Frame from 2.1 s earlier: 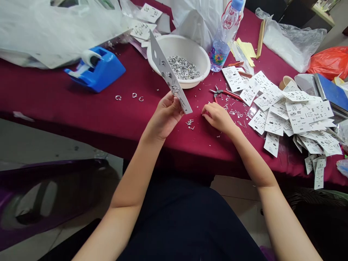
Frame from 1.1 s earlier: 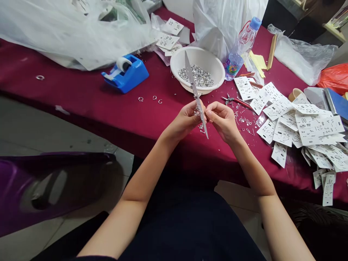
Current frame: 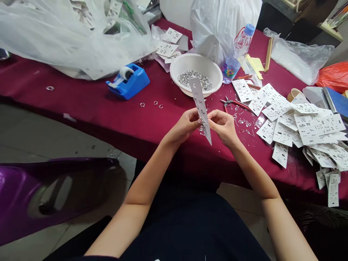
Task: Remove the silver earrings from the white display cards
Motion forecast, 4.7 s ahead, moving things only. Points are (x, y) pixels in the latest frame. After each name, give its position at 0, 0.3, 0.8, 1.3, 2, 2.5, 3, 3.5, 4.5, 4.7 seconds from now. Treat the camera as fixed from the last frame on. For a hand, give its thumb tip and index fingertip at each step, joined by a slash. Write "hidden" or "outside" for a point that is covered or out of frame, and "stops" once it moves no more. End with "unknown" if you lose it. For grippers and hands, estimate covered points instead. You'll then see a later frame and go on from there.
white earring display card: (201, 109) (200, 110) (200, 111) (204, 105) (205, 107) (204, 110) (188, 92) (176, 88) (180, 92) (181, 92)
left hand: (208, 125)/(198, 123) (209, 126)/(198, 123) (209, 128)/(197, 123) (209, 119)/(202, 118) (211, 123)/(204, 120) (210, 125)/(201, 121) (202, 112)/(196, 112) (194, 107)/(187, 114) (201, 110)/(191, 112) (202, 111)/(192, 113)
right hand: (203, 121)/(206, 120) (201, 123)/(205, 121) (201, 124)/(205, 121) (204, 122)/(205, 119) (204, 122)/(208, 120) (202, 124)/(207, 122) (229, 107)/(227, 106) (263, 93)/(261, 92) (248, 111)/(245, 111) (246, 108)/(243, 109)

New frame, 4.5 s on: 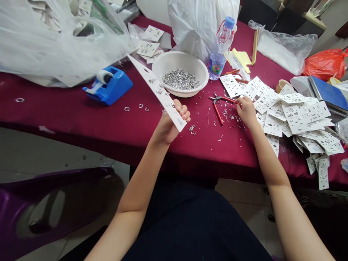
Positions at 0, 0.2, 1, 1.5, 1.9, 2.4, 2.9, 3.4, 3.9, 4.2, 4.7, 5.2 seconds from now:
white earring display card: (160, 92) (160, 92) (172, 97) (174, 96) (172, 99) (174, 100) (180, 101) (193, 96) (184, 96) (178, 103) (178, 105) (175, 104)
left hand: (183, 109)/(176, 112) (184, 110)/(178, 113) (186, 111)/(182, 117) (187, 116)/(184, 117) (184, 118)/(184, 120) (190, 122)/(184, 121) (190, 123)/(185, 120) (185, 118)/(187, 114) (192, 119)/(190, 116) (191, 123)/(187, 124) (196, 125)/(186, 123) (192, 124)/(183, 123)
right hand: (238, 105)/(234, 106) (236, 103)/(232, 105) (188, 113)/(190, 116) (188, 118)/(188, 116) (188, 120)/(189, 119) (189, 120)/(191, 121) (191, 120)/(193, 123) (191, 123)/(194, 120) (192, 121)/(196, 118) (190, 124)/(193, 122) stops

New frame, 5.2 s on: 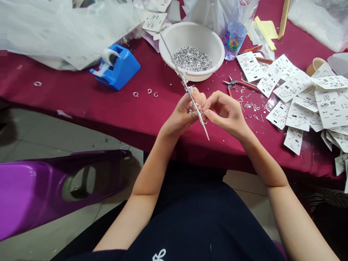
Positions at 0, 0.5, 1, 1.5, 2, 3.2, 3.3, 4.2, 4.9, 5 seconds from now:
white earring display card: (186, 87) (192, 89) (214, 86) (242, 66) (233, 69) (216, 78) (216, 78) (214, 78) (207, 81) (207, 81)
left hand: (207, 112)/(195, 111) (210, 114)/(197, 109) (212, 102)/(204, 98) (207, 114)/(207, 111) (205, 112)/(205, 115) (200, 100)/(189, 89) (201, 99)/(196, 93) (186, 117)/(188, 120) (201, 106)/(201, 106) (203, 104)/(203, 105)
right hand: (202, 111)/(204, 111) (203, 114)/(204, 115) (216, 104)/(209, 96) (235, 81)/(235, 67) (226, 85)/(227, 69) (212, 96)/(211, 79) (211, 97)/(211, 79) (210, 101)/(210, 82) (204, 105)/(204, 87) (203, 105)/(203, 88)

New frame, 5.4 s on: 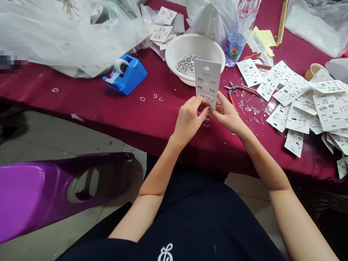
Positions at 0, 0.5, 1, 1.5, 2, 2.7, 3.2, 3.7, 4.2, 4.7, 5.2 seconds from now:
white earring display card: (207, 86) (207, 85) (207, 86) (209, 85) (209, 84) (212, 82) (251, 55) outside (343, 50) (331, 54) (318, 56)
left hand: (206, 108)/(208, 108) (207, 108)/(207, 109) (208, 108)/(207, 111) (206, 108)/(209, 107) (206, 106)/(209, 105) (214, 108)/(198, 92) (212, 107)/(217, 89) (255, 95)/(257, 100) (264, 96)/(264, 100) (263, 98)/(265, 100) (265, 100)/(270, 101)
right hand: (207, 110)/(203, 95) (208, 110)/(202, 92) (206, 111)/(201, 92) (205, 110)/(204, 94) (208, 103)/(204, 94) (210, 103)/(208, 95) (242, 81)/(240, 76) (332, 57)/outside (305, 74)/(313, 67) (299, 77)/(303, 69) (294, 80)/(298, 73)

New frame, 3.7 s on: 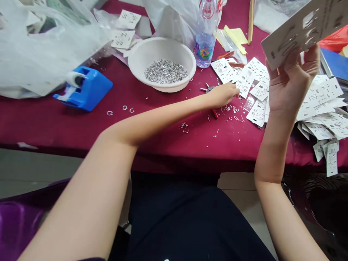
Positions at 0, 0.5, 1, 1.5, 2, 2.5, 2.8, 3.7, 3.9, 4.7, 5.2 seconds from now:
white earring display card: (307, 25) (297, 45) (289, 50) (279, 52) (278, 53) (276, 54) (276, 55) (274, 55) (271, 56) (238, 117) (227, 126)
left hand: (231, 94)/(235, 99) (242, 94)/(242, 98) (241, 96)/(243, 97) (243, 98)/(248, 98) (237, 96)/(240, 98) (239, 95)/(244, 95) (239, 95)/(244, 95) (226, 98)/(229, 98) (207, 100)/(210, 100) (198, 124)/(196, 121) (203, 138)/(200, 136)
right hand: (286, 54)/(301, 38) (269, 71)/(275, 64) (266, 74)/(268, 65) (263, 77)/(265, 69) (262, 77)/(263, 70) (261, 76)/(261, 71) (260, 77)/(262, 71) (259, 79)/(259, 72) (256, 80)/(257, 73) (214, 131)/(215, 135) (209, 134)/(205, 138)

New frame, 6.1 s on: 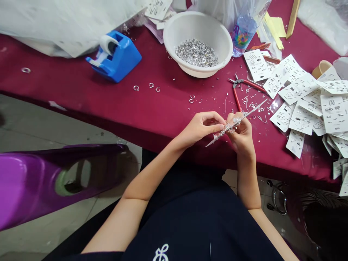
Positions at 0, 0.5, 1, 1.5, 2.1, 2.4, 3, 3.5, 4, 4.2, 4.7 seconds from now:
white earring display card: (237, 123) (240, 127) (241, 130) (245, 130) (243, 129) (244, 125) (331, 140) (332, 148) (327, 145) (324, 147) (319, 146)
left hand: (230, 130)/(224, 126) (229, 134)/(222, 131) (230, 135)/(222, 130) (229, 133)/(223, 131) (229, 131)/(222, 132) (227, 125)/(225, 125) (245, 105)/(246, 112) (259, 110)/(261, 114) (266, 108)/(268, 112) (267, 106)/(268, 111) (273, 123)/(276, 124)
right hand: (223, 133)/(231, 128) (224, 137)/(227, 132) (223, 135)/(227, 133) (226, 134)/(228, 133) (224, 134)/(228, 133) (227, 133)/(231, 129) (299, 138)/(287, 141) (307, 140)/(297, 142) (303, 139)/(290, 143) (302, 139)/(286, 144) (301, 141)/(280, 146)

